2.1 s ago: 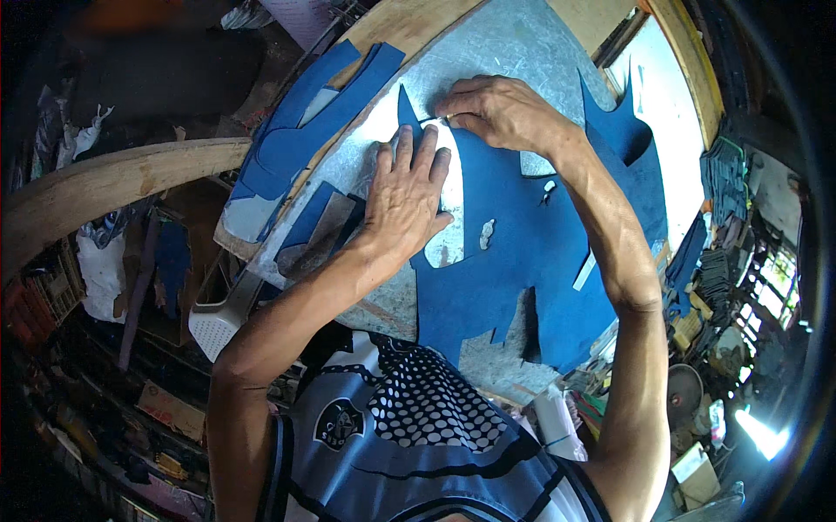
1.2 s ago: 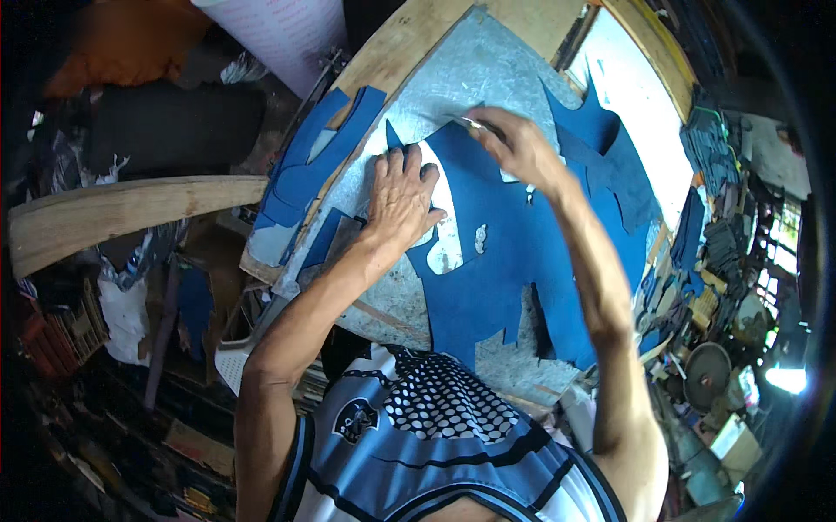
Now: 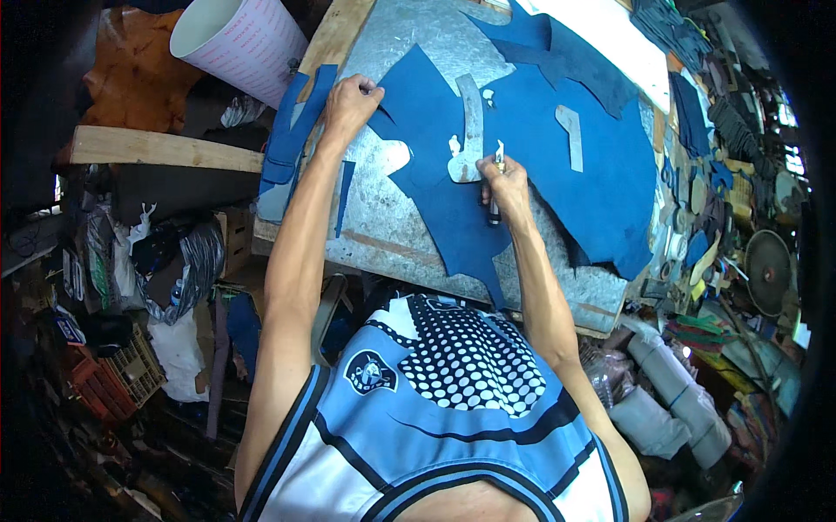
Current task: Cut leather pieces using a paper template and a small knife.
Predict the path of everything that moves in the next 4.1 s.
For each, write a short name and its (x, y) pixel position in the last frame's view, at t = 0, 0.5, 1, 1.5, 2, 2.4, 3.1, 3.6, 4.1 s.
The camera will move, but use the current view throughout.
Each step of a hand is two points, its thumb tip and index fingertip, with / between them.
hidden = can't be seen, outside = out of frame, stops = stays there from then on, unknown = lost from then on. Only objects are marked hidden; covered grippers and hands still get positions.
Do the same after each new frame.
small knife: (496, 183) (504, 184) (504, 186) (506, 188) (560, 208) (559, 191) (632, 222) (623, 205) (612, 186)
long curved template: (472, 128) (479, 126) (479, 128) (481, 133) (549, 146) (545, 125) (515, 53) stops
curved blue leather piece: (408, 128) (302, 85) (318, 88) (321, 100) stops
large blue leather sheet: (533, 144) (533, 144) (533, 144) (533, 144) (533, 144) (533, 144) (533, 144) (519, 150) (502, 123)
left hand: (381, 90)/(369, 87) (284, 59)/(289, 46) (318, 55)/(323, 52) (286, 65)/(283, 61) (410, 184)/(410, 164) (441, 273)/(442, 230) (388, 179)/(374, 163) (403, 80)/(390, 54) (384, 44)/(373, 34)
right hand: (479, 162)/(482, 167) (489, 161)/(487, 166) (489, 161)/(489, 168) (493, 167)/(491, 176) (555, 181)/(553, 179) (555, 158)/(550, 153) (623, 220)/(637, 221) (642, 229)/(651, 234) (603, 179)/(615, 175)

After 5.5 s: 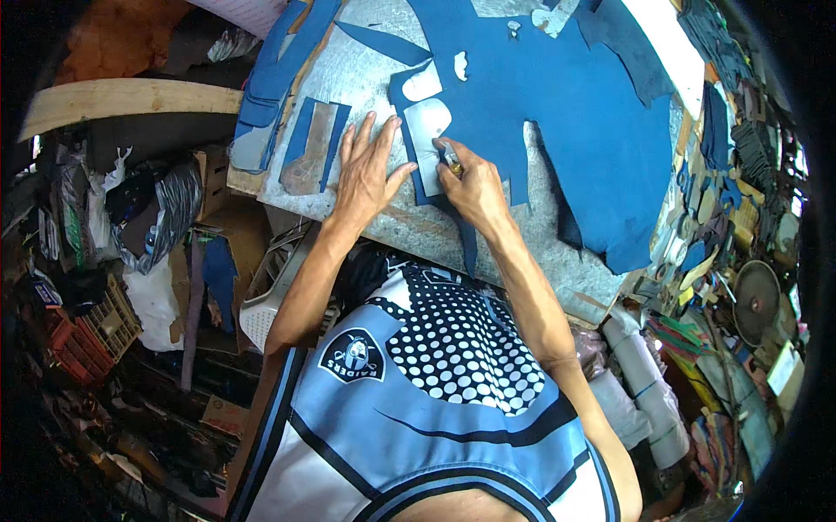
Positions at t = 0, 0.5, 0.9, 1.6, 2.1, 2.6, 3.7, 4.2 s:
small knife: (448, 159) (450, 170) (453, 175) (454, 179) (454, 175) (448, 106) (424, 111) (436, 104)
short boot-shaped template: (426, 141) (416, 148) (416, 148) (417, 142) (419, 138) (410, 131) (396, 128) (400, 126)
left hand: (411, 166)/(395, 117) (410, 168)/(406, 135) (411, 170)/(408, 135) (412, 174)/(408, 140) (412, 172)/(407, 139) (421, 180)/(418, 146) stops
right hand: (443, 168)/(442, 143) (442, 181)/(434, 146) (444, 186)/(432, 150) (445, 189)/(437, 153) (443, 185)/(435, 150) (459, 113)/(450, 92) (436, 107)/(421, 100) (456, 102)/(438, 96)

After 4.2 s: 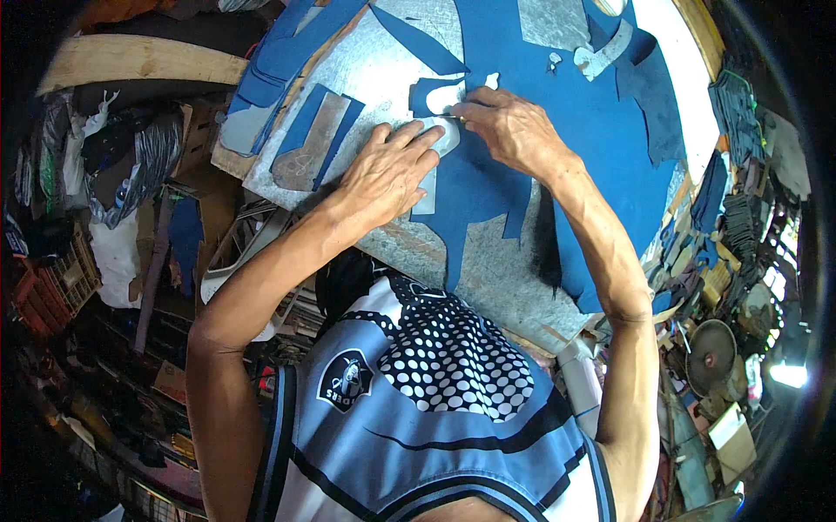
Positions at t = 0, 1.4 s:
small knife: (456, 117) (473, 139)
right hand: (477, 121)/(459, 110) (480, 150)/(475, 131)

